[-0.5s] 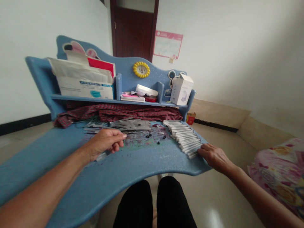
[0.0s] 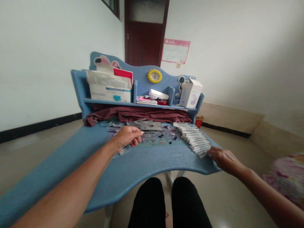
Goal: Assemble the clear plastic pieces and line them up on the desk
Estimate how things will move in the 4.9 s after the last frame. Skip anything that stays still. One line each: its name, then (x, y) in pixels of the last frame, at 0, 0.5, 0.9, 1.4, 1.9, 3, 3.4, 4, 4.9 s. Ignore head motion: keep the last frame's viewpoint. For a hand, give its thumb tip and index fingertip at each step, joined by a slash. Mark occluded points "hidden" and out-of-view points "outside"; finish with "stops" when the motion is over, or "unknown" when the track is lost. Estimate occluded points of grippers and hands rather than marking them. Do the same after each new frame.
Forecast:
clear plastic pen barrel: hidden hidden hidden (144, 124) (133, 127) (118, 123) (119, 125) (120, 123) (117, 119)
thin pen refill: hidden hidden hidden hidden hidden (142, 133) (141, 132) (132, 123) hidden
left hand: (145, 133)/(141, 138) (136, 126)/(132, 130) (128, 124)/(127, 127) (129, 124)/(128, 128) (130, 124)/(130, 125) (125, 123)/(123, 126) (126, 124)/(124, 127) (123, 122)/(123, 124) (118, 117)/(119, 119)
right hand: (213, 155)/(210, 158) (178, 151)/(177, 152) (153, 133)/(154, 133) (149, 125)/(152, 127) (138, 127)/(141, 134) (153, 133)/(153, 135) (151, 132)/(152, 134) (142, 125)/(141, 126) (144, 140)/(142, 142)

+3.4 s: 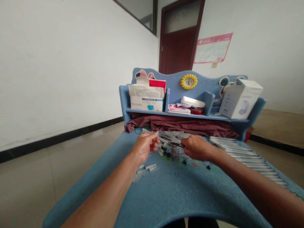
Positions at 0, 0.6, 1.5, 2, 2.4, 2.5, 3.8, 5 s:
clear plastic pen barrel: (153, 134) (154, 133) (151, 129) (160, 134) (161, 136) (160, 136) (163, 138) (166, 140)
thin pen refill: (174, 144) (165, 134) hidden hidden hidden hidden hidden hidden
small black pen plug: hidden hidden (175, 155) (178, 145) (176, 145) (176, 145) (177, 149) (178, 150)
left hand: (159, 134)/(157, 137) (156, 131)/(156, 134) (152, 127)/(153, 129) (163, 134)/(164, 136) (164, 135)/(165, 137) (164, 134)/(165, 137) (167, 138)/(167, 143) (169, 140)/(168, 143)
right hand: (186, 147)/(186, 148) (176, 138)/(175, 138) (178, 156)/(175, 157) (179, 148)/(179, 146) (179, 148)/(178, 147) (179, 148)/(179, 147) (178, 153)/(176, 150) (179, 148)/(177, 159)

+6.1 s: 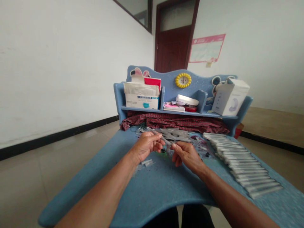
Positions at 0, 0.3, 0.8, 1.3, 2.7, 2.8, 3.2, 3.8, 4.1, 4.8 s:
clear plastic pen barrel: (161, 137) (160, 137) (161, 138) (163, 139) (170, 158) (170, 159) (168, 162) (167, 159) (169, 146) (166, 145)
clear plastic pen cap: hidden hidden hidden hidden (149, 165) (149, 165) (147, 166) (149, 161) (150, 134) (152, 137)
left hand: (163, 136)/(162, 139) (163, 137)/(163, 140) (164, 137)/(163, 141) (164, 141)/(166, 139) (149, 166)/(150, 163) (148, 167)/(149, 164) (146, 165)/(150, 163) (152, 159)/(153, 158) (153, 134)/(150, 137) (154, 137)/(150, 142)
right hand: (172, 146)/(171, 151) (172, 145)/(172, 150) (174, 144)/(173, 153) (176, 145)/(177, 155) (180, 159)/(183, 161) (180, 159)/(182, 162) (177, 161)/(181, 165) (176, 158)/(180, 163) (178, 150)/(181, 155) (175, 150)/(175, 155)

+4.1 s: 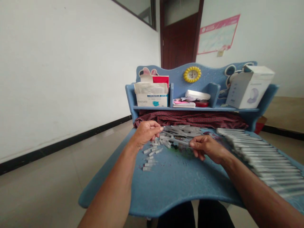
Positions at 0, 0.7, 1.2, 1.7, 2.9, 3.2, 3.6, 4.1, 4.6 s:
clear plastic pen barrel: (181, 141) (179, 140) (182, 138) (192, 137) hidden hidden (287, 189) stops
clear plastic pen cap: (161, 129) (164, 133) (167, 133) (174, 136) hidden hidden hidden hidden hidden
clear plastic pen barrel: hidden hidden hidden hidden hidden hidden hidden (180, 129) (173, 127)
left hand: (164, 130)/(162, 132) (166, 133)/(162, 137) (168, 133)/(164, 137) (176, 134)/(170, 141) (178, 139)/(174, 144) (176, 134)/(171, 138) (170, 131)/(167, 136) (168, 131)/(165, 135) (169, 127)/(172, 131)
right hand: (190, 145)/(193, 149) (187, 145)/(187, 149) (188, 144)/(189, 150) (189, 143)/(185, 142) unknown

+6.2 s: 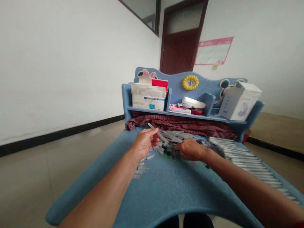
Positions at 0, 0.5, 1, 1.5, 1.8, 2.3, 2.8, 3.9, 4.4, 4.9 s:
clear plastic pen barrel: (158, 132) (158, 131) (163, 130) (162, 131) (162, 132) (157, 131) (154, 129) (134, 99) (143, 109) (152, 119)
thin pen refill: (172, 144) (170, 140) (182, 140) (177, 141) (177, 141) (174, 138) (166, 129) hidden hidden hidden
small black pen plug: hidden hidden (283, 208) (283, 208) (283, 208) (283, 208) (283, 208) (283, 208) (285, 202) (287, 198)
left hand: (159, 130)/(159, 133) (161, 131)/(161, 132) (163, 131)/(164, 131) (166, 133)/(165, 133) (166, 134)/(165, 133) (163, 132)/(162, 132) (160, 129)/(159, 128) (122, 115)/(122, 111) unknown
right hand: (183, 150)/(182, 150) (181, 143)/(181, 143) (197, 141)/(195, 141) (193, 143)/(192, 144) (189, 141)/(188, 141) (188, 139)/(187, 140) (180, 131)/(179, 133) (181, 142)/(182, 145) (277, 191)/(276, 194) (295, 206)/(286, 204)

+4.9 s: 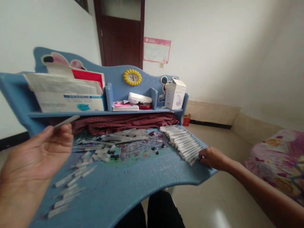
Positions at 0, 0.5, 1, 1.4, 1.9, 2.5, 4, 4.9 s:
clear plastic pen barrel: (74, 131) (92, 140) (94, 143) (93, 145) (94, 144) (100, 143) (100, 147) (100, 146)
small black pen plug: (201, 158) (145, 153) (112, 141) (109, 144) (110, 143) (118, 143) (116, 149) (117, 148)
right hand: (205, 161)/(202, 161) (151, 155)/(150, 157) (118, 144)/(117, 144) (116, 144)/(115, 146) (117, 144)/(115, 145) (117, 144)/(121, 147) (116, 148)/(121, 150) (116, 147)/(121, 153)

